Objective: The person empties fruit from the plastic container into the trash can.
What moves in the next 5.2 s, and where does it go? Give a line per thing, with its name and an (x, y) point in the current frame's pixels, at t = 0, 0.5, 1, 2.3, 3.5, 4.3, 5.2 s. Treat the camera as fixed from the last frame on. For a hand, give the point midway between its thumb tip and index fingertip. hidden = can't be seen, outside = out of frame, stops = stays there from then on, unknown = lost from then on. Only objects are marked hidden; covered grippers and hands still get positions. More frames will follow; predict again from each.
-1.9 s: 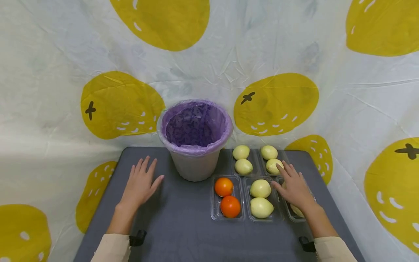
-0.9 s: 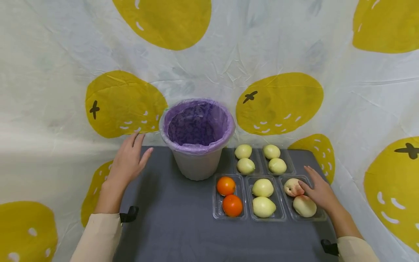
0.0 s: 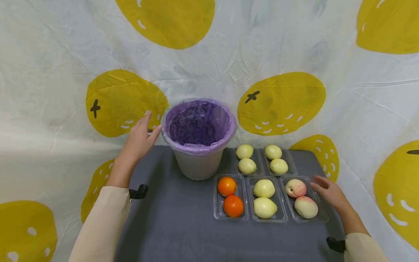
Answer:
clear plastic container: (303, 199) (303, 199) (303, 199) (305, 198) (299, 183) (286, 168) (276, 144)
pink and cream peach: (296, 188) (296, 188) (296, 189) (299, 187) (291, 172) (279, 157) (269, 133)
pink and cream peach: (306, 207) (306, 207) (306, 207) (307, 207) (296, 192) (281, 176) (271, 151)
left hand: (159, 118) (166, 114) (168, 116) stops
right hand: (318, 181) (318, 187) (317, 195) (319, 196) (314, 181) (299, 166) (290, 139)

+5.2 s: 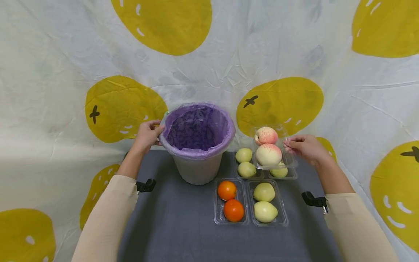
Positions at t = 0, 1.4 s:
clear plastic container: (273, 148) (247, 113)
pink and cream peach: (266, 137) (240, 104)
pink and cream peach: (268, 155) (242, 121)
right hand: (288, 142) (263, 107)

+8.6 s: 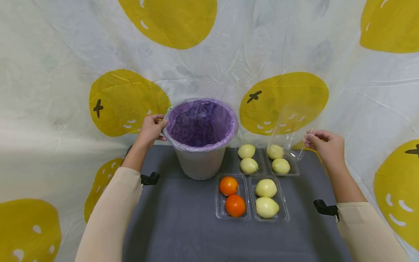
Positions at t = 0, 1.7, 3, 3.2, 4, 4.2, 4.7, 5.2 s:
clear plastic container: (293, 132) (305, 195) (312, 202) stops
right hand: (312, 134) (321, 193) unknown

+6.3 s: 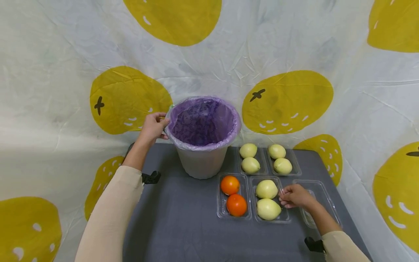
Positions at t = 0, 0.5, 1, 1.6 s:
clear plastic container: (270, 199) (273, 199) (275, 194) (275, 181)
pale yellow lemon: (266, 189) (268, 190) (269, 184) (270, 170)
pale yellow lemon: (269, 209) (272, 209) (273, 204) (273, 191)
right hand: (286, 198) (288, 198) (290, 191) (290, 178)

